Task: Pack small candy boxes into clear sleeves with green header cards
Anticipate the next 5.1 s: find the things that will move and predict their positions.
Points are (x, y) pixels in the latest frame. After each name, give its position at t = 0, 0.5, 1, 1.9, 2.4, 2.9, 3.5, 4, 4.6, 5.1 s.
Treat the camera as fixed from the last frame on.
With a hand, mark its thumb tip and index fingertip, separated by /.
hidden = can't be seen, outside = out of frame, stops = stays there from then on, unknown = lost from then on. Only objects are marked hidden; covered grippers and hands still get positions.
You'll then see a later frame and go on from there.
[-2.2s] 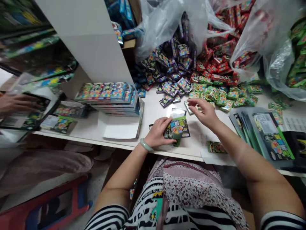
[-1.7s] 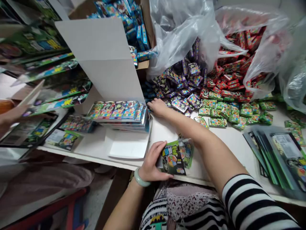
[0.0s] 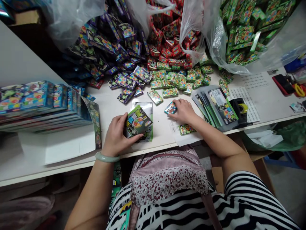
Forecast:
clear sleeve with green header card, filled with candy boxes: (138, 123) (147, 125) (147, 122) (147, 149) (148, 156) (148, 159) (143, 157) (147, 154) (151, 151) (150, 145)
small blue candy box: (171, 109) (162, 120) (159, 116) hidden hidden hidden hidden hidden hidden hidden
left hand: (141, 135)/(129, 112) (148, 138)/(141, 114) (151, 135)/(138, 114) (143, 144)/(127, 127) (134, 137)/(139, 134) (142, 136)/(143, 132) (139, 142)/(141, 137) (140, 132)/(139, 134) (136, 138)/(135, 136) (137, 133)/(135, 130)
right hand: (171, 113)/(173, 102) (168, 127)/(155, 114) (158, 126)/(154, 108) (156, 134)/(155, 122) (158, 129)/(159, 129) (154, 133)/(156, 128) (153, 137)/(152, 134) (154, 134)/(153, 133) (145, 133)/(142, 133) (177, 121)/(176, 121)

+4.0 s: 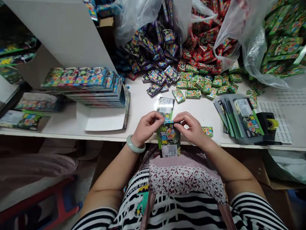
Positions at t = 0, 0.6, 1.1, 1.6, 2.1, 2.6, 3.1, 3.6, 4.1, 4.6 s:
clear sleeve with green header card, filled with candy boxes: (169, 139) (169, 140) (169, 135) (173, 137) (169, 136) (169, 137) (131, 121) (73, 75) (74, 72) (74, 72)
empty clear sleeve with green header card: (165, 111) (165, 111) (165, 111) (165, 111) (165, 111) (165, 111) (165, 111) (165, 111) (163, 117) (163, 117)
left hand: (165, 119)/(163, 122) (158, 126)/(157, 124) (160, 121)/(158, 119) (168, 122)/(167, 121) (165, 119)/(166, 121) (169, 121)/(164, 119) (128, 128)/(127, 119) (91, 92)/(91, 73) (164, 125)/(157, 112) (161, 122)/(154, 110)
right hand: (176, 125)/(175, 124) (167, 123)/(164, 122) (195, 121)/(194, 121) (177, 118)/(180, 118) (166, 119)/(170, 118) (168, 118)/(170, 118) (170, 114)/(170, 113) (167, 121)/(168, 121) (165, 110)/(165, 98) (162, 109)/(163, 98)

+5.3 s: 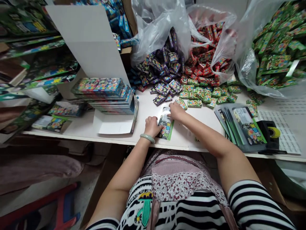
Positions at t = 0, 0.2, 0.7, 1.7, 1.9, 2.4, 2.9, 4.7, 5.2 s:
empty clear sleeve with green header card: (166, 124) (168, 124) (169, 121) (166, 113) (164, 117) (169, 114) (168, 118) hidden hidden
left hand: (162, 126)/(158, 120) (161, 125)/(158, 118) (165, 118)/(163, 116) (154, 115)/(158, 112) (155, 117)/(160, 114) (161, 117)/(165, 112) (165, 115)/(166, 114) unknown
right hand: (168, 117)/(169, 108) (170, 124)/(173, 115) (174, 113)/(173, 106) (168, 107)/(166, 112) (167, 119)/(167, 120) (171, 109)/(169, 108) (172, 125)/(176, 126) (177, 128)/(182, 113) (179, 125)/(178, 119)

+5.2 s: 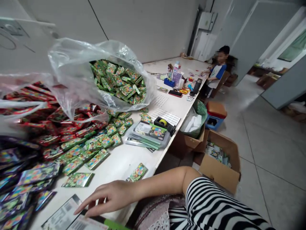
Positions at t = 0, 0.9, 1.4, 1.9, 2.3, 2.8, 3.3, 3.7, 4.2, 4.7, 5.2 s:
right hand: (84, 223)/(78, 216) outside outside outside outside (118, 175)/(116, 176) (113, 184)/(115, 182) outside outside outside (131, 172)/(127, 169)

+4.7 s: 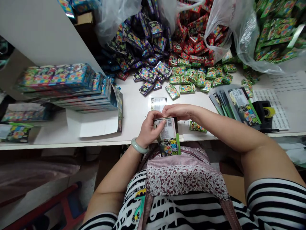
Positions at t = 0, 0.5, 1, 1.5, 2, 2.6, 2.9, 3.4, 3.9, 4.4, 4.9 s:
empty clear sleeve with green header card: (168, 136) (145, 107) stops
white strip of stickers: (186, 123) (186, 123) (192, 121) (197, 120) (191, 120) (193, 120) (192, 122) (192, 121) (192, 121) (192, 120) (194, 118)
small green candy box: (197, 127) (197, 127) (197, 127) (197, 127) (197, 127) (205, 130) (205, 130) (208, 129) (214, 125) stops
left hand: (166, 121)/(162, 116) (134, 116)/(125, 108) (188, 125)/(189, 118) (195, 134)/(201, 128) (196, 134)/(202, 130) (194, 134)/(198, 127) (189, 138)/(194, 131) (189, 140)/(194, 134) (188, 137)/(188, 136) (187, 122)/(181, 119) (186, 118)/(185, 114)
right hand: (163, 119)/(163, 117) (202, 119)/(200, 114) (207, 121)/(207, 116) (207, 117)/(208, 113) (204, 119)/(204, 109) (202, 116)/(200, 111) (203, 116)/(199, 112) (202, 119)/(198, 109) (203, 115)/(199, 109) (201, 118)/(199, 111) (204, 118)/(203, 111)

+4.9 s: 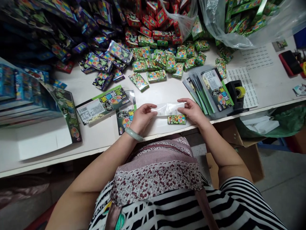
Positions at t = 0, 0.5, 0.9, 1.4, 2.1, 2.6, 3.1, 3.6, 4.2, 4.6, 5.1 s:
white strip of stickers: (168, 110) (168, 107) (167, 107) (166, 103) (167, 104) (167, 105) (163, 106) (162, 105) (166, 103) (168, 102) (169, 102)
left hand: (157, 113)/(156, 107) (159, 111)/(157, 103) (158, 109)/(156, 103) (157, 104)/(155, 102) (158, 107)/(157, 104) (159, 106)/(156, 106) (160, 107)/(157, 106) (160, 106)/(155, 108) stops
right hand: (177, 109)/(177, 101) (177, 108)/(177, 102) (177, 106)/(176, 101) (177, 102)/(179, 101) (173, 105)/(176, 105) (171, 108)/(172, 106) (166, 108)/(168, 107) (166, 108)/(167, 107) (178, 105)/(175, 97) (180, 112)/(177, 105) (179, 117)/(177, 115)

